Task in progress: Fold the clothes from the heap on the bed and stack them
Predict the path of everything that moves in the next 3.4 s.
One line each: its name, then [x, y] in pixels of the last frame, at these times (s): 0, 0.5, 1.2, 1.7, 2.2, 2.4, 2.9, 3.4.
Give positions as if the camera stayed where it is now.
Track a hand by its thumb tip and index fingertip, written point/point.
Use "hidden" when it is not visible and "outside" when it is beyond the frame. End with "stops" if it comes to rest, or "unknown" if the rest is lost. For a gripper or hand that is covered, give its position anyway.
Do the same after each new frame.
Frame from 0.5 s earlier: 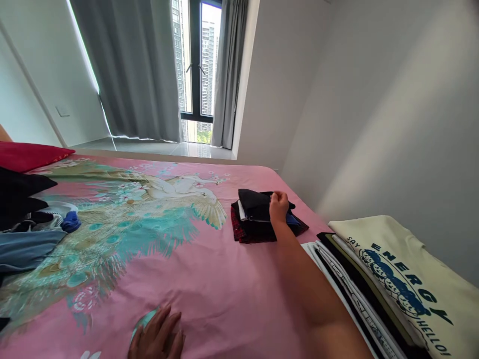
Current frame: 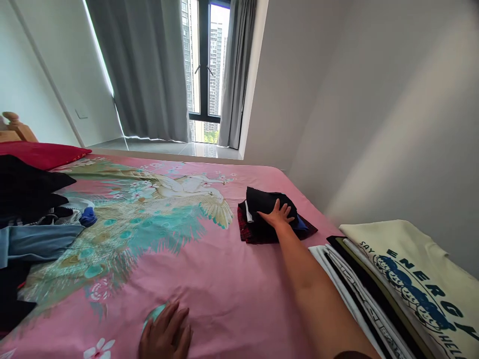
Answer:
black drawstring shorts: [12, 297] [12, 297] [12, 297] [25, 321] [42, 303] [130, 326] [147, 325] [169, 355]
left hand: [182, 330]/[185, 311] [173, 358]/[172, 330] [26, 285]/[30, 281] outside outside outside outside unknown
right hand: [256, 214]/[278, 201] [205, 286]/[221, 267] outside/[164, 334] [160, 357]/[169, 325] outside/[164, 331] outside/[166, 328] outside outside

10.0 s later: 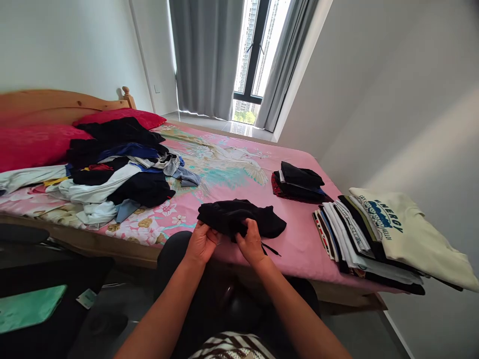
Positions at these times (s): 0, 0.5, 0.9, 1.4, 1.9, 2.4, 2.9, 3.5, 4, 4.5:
black drawstring shorts: [241, 217] [232, 219] [237, 224] [237, 224] [235, 228] [224, 230] [232, 225] [224, 226] [229, 226] [234, 226]
left hand: [213, 219]/[209, 213] [203, 212]/[203, 225] [220, 221]/[222, 212] [217, 214]/[221, 213] [208, 225]/[214, 220] [205, 218]/[206, 216] [210, 217]/[213, 215] [238, 250]/[232, 240] [235, 230]/[234, 226] [232, 229]/[233, 230]
right hand: [239, 233]/[240, 222] [259, 213]/[261, 209] [255, 213]/[256, 209] [241, 226]/[244, 205] [260, 216]/[256, 206] [254, 221]/[243, 204] [261, 213]/[256, 207] [242, 216]/[241, 211] [246, 219]/[241, 210] [253, 221]/[246, 211]

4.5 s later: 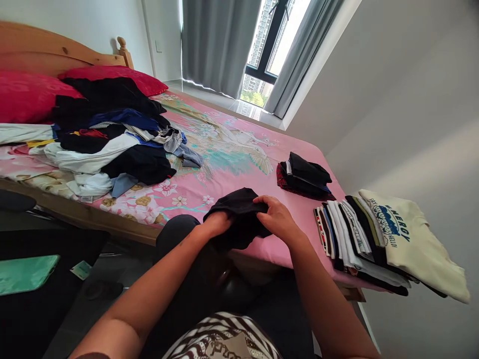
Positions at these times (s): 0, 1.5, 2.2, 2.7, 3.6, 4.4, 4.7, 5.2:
black drawstring shorts: [239, 216] [241, 214] [252, 242] [281, 279] [300, 252] [300, 230] [289, 209] [291, 209]
left hand: [236, 218]/[236, 219] [221, 192]/[222, 183] [197, 248]/[216, 236] [207, 279]/[248, 266] [250, 220]/[258, 208] [268, 169]/[250, 167] [268, 124]/[258, 131] [301, 104]/[298, 106]
right hand: [262, 215]/[255, 202] [276, 237]/[271, 234] [301, 276]/[299, 252] [360, 337]/[350, 300] [387, 261]/[371, 235] [433, 185]/[399, 168] [396, 195]/[364, 183] [351, 198]/[342, 199]

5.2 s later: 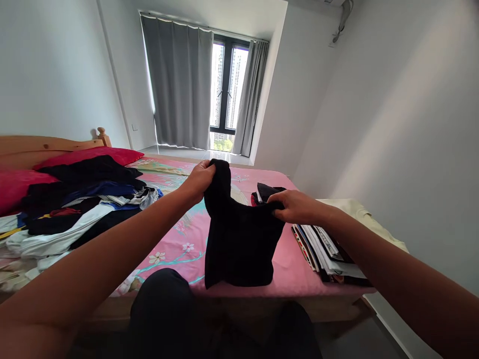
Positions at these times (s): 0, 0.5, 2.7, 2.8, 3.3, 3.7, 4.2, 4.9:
black drawstring shorts: [238, 234] [242, 220] [208, 199] [198, 173] [215, 232] [220, 238] [221, 239] [224, 243]
left hand: [223, 167]/[225, 167] [201, 180]/[204, 176] [176, 160]/[167, 159] [172, 148]/[159, 147] [215, 265]/[214, 262] [222, 279]/[225, 267] [223, 295]/[227, 277] [185, 242]/[180, 247]

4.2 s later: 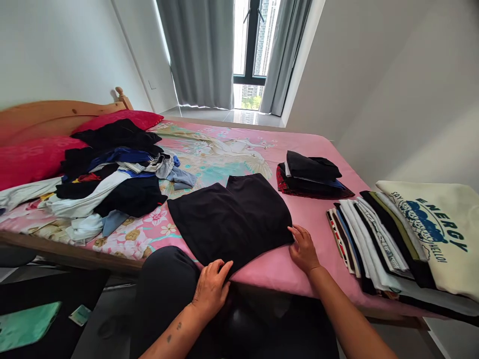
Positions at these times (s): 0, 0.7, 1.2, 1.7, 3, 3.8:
black drawstring shorts: [231, 218] [234, 223] [236, 223] [231, 222] [229, 218] [253, 198]
left hand: [227, 282]/[233, 263] [190, 217]/[187, 221] [180, 219]/[180, 223] [170, 222]/[168, 220] [227, 262]/[229, 253] [202, 180]/[201, 179]
right hand: [295, 244]/[288, 229] [292, 244]/[290, 232] [259, 268]/[259, 253] [238, 271]/[235, 259] [293, 242]/[283, 228] [333, 186]/[327, 185]

